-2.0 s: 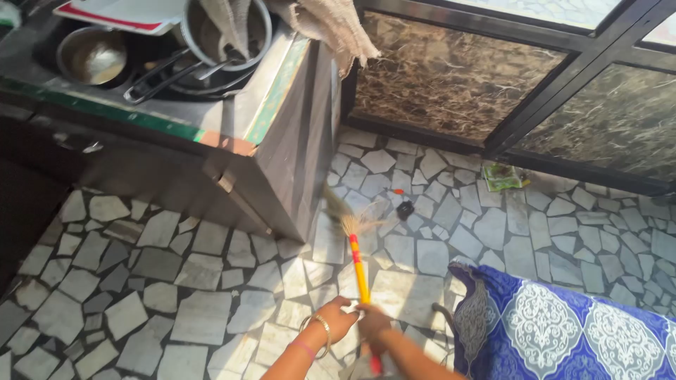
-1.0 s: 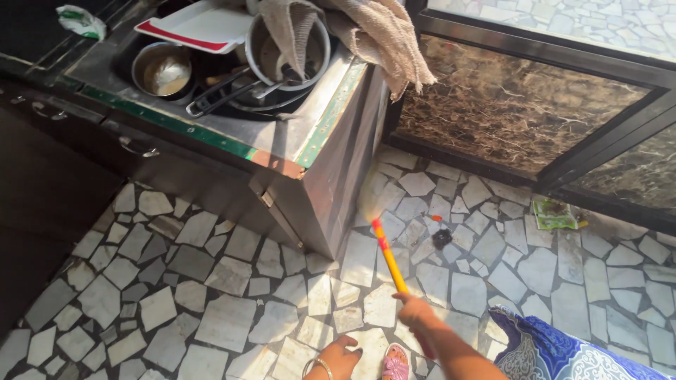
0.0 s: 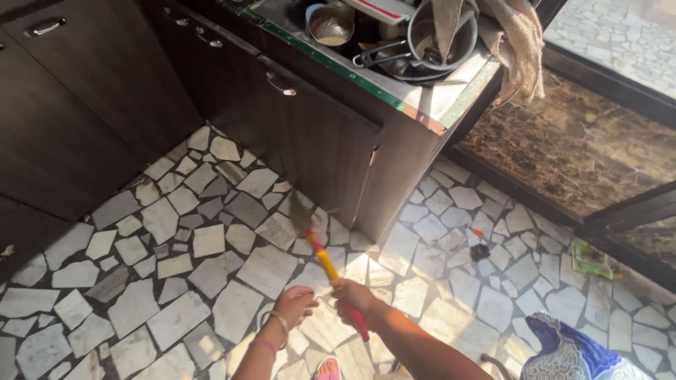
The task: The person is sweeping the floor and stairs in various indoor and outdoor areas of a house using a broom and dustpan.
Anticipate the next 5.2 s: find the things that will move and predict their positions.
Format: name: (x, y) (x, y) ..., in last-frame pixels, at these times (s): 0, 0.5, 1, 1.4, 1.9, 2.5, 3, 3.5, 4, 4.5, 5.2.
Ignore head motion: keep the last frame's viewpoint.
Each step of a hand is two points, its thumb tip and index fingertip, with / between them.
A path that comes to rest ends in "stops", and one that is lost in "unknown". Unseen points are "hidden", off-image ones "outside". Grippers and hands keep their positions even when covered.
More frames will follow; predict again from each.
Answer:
grass broom with yellow and red handle: (321, 255) (430, 292) (445, 279) (487, 239) (481, 205) (515, 235) (554, 262) (508, 286) (490, 284) (587, 313) (541, 244)
left hand: (312, 293)/(314, 292) (383, 283)/(385, 284) (427, 307)/(421, 304) (446, 313)/(442, 305) (442, 293)/(441, 291) (447, 304)/(455, 298) (450, 277)/(447, 266) (479, 293)/(476, 282) (523, 336)/(519, 328) (524, 316)/(522, 308) (518, 244)/(514, 239)
right hand: (334, 294)/(330, 284) (458, 321)/(452, 308) (444, 336)/(439, 316) (462, 306)/(463, 292) (472, 251)/(468, 238) (514, 294)/(504, 275) (496, 308)/(507, 300) (494, 358)/(494, 342) outside/(506, 370) outside/(547, 372) (525, 291)/(524, 285)

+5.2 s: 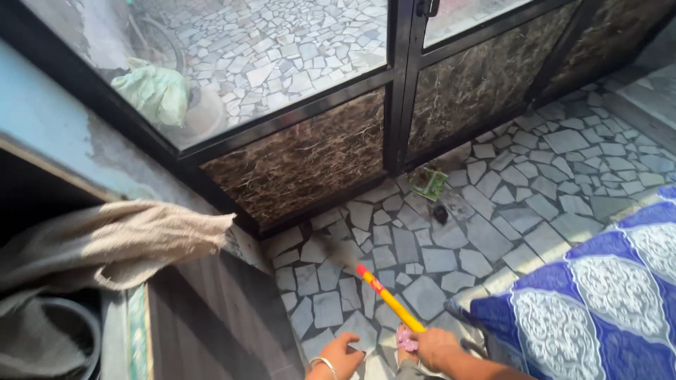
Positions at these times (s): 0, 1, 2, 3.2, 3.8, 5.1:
grass broom with yellow and red handle: (377, 286) (452, 177) (475, 181) (503, 278) (492, 178) (398, 289)
green wrapper: (429, 183) (429, 183) (453, 135) (480, 166) stops
left hand: (364, 351)/(358, 336) (375, 212)/(372, 206) (410, 200)/(410, 197) (468, 158)/(471, 162) (442, 188)/(447, 192) (389, 210)/(395, 219)
right hand: (414, 347)/(408, 336) (467, 236)/(459, 225) (502, 241)/(490, 231) (429, 300)/(451, 297) (429, 218)/(457, 223) (292, 299)/(320, 316)

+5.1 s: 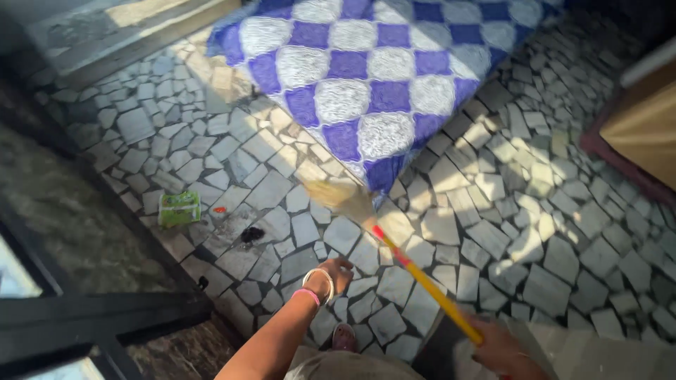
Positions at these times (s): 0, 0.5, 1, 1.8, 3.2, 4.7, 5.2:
grass broom with yellow and red handle: (399, 254) (365, 281) (337, 208) (251, 118) (160, 3) outside outside
left hand: (348, 279)/(348, 271) (341, 284)/(343, 274) (296, 261)/(297, 255) (268, 163)/(263, 164) (190, 30)/(194, 38) (195, 4)/(192, 12) outside
right hand: (469, 355)/(460, 318) (397, 349)/(392, 324) (356, 284)/(361, 257) (308, 149)/(295, 137) (189, 17)/(182, 20) (201, 19)/(202, 22) outside

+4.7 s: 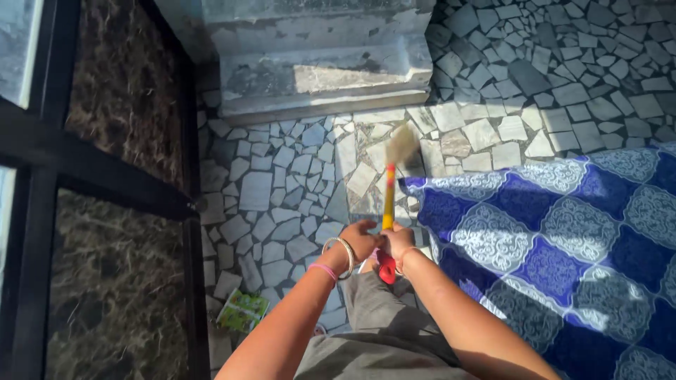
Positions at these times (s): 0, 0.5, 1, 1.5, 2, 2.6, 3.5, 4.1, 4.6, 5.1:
grass broom with yellow and red handle: (390, 190) (357, 134) (532, 89) (488, 158) (528, 177) (635, 77) outside outside (635, 5) (625, 18)
left hand: (380, 238)/(372, 224) (416, 158)/(402, 153) (501, 103)/(493, 102) (494, 95)/(488, 100) (519, 94)/(521, 100) (642, 58)/(634, 61) outside outside (667, 32)/(663, 31) (644, 37)/(627, 44)
right hand: (378, 231)/(378, 227) (436, 164)/(427, 170) (521, 115)/(518, 120) (460, 145)/(463, 149) (494, 167)/(492, 168) (608, 111)/(623, 110) outside outside outside/(668, 16) outside/(664, 38)

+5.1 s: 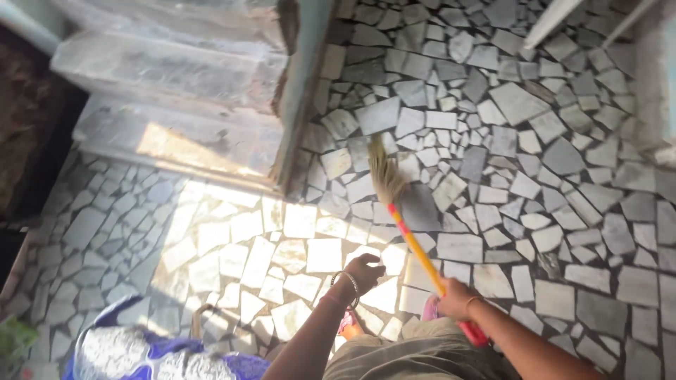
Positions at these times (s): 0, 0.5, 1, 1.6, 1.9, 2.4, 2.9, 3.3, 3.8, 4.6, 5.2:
grass broom with yellow and red handle: (402, 227) (348, 252) (622, 291) (332, 306) (287, 249) (176, 236) (172, 195) (67, 177) (219, 201) (288, 228) (231, 206)
left hand: (383, 270)/(379, 262) (406, 275)/(401, 269) (544, 298)/(532, 284) (423, 283)/(407, 270) (318, 275)/(310, 268) (230, 275)/(228, 272) (216, 256)/(216, 258) (210, 235)/(210, 242) (271, 218)/(270, 245) (284, 163)/(280, 173) (257, 170)/(255, 184)
right hand: (439, 307)/(437, 273) (456, 310)/(427, 274) (625, 366)/(622, 342) (424, 344)/(401, 319) (364, 309)/(347, 278) (258, 257)/(251, 236) (216, 204)/(210, 196) (147, 166)/(126, 160) (241, 110)/(244, 140) (284, 166)/(285, 173) (255, 126)/(256, 142)

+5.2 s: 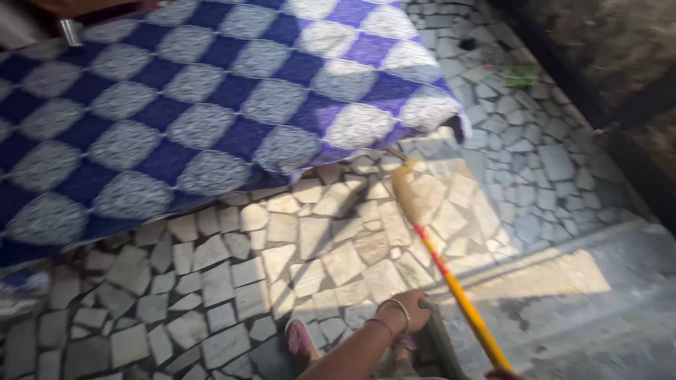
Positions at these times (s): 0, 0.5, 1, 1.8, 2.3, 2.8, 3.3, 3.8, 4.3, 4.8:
grass broom with yellow and red handle: (439, 264) (209, 293) (349, 201) (389, 308) (479, 270) (594, 253) (557, 218) (569, 147) (631, 181) outside
left hand: (426, 313)/(422, 298) (237, 316)/(238, 308) (258, 282)/(259, 267) (361, 309)/(364, 294) (452, 313)/(449, 300) (506, 283)/(511, 274) (496, 190)/(502, 188) (511, 161)/(512, 159) (635, 128)/(634, 130) (654, 85)/(651, 89)
right hand: (482, 365)/(468, 346) (271, 282)/(273, 283) (342, 246)/(343, 232) outside/(441, 372) outside/(523, 368) (637, 329)/(626, 323) (490, 269)/(502, 258) (532, 203)/(536, 191) (595, 207)/(591, 202) outside

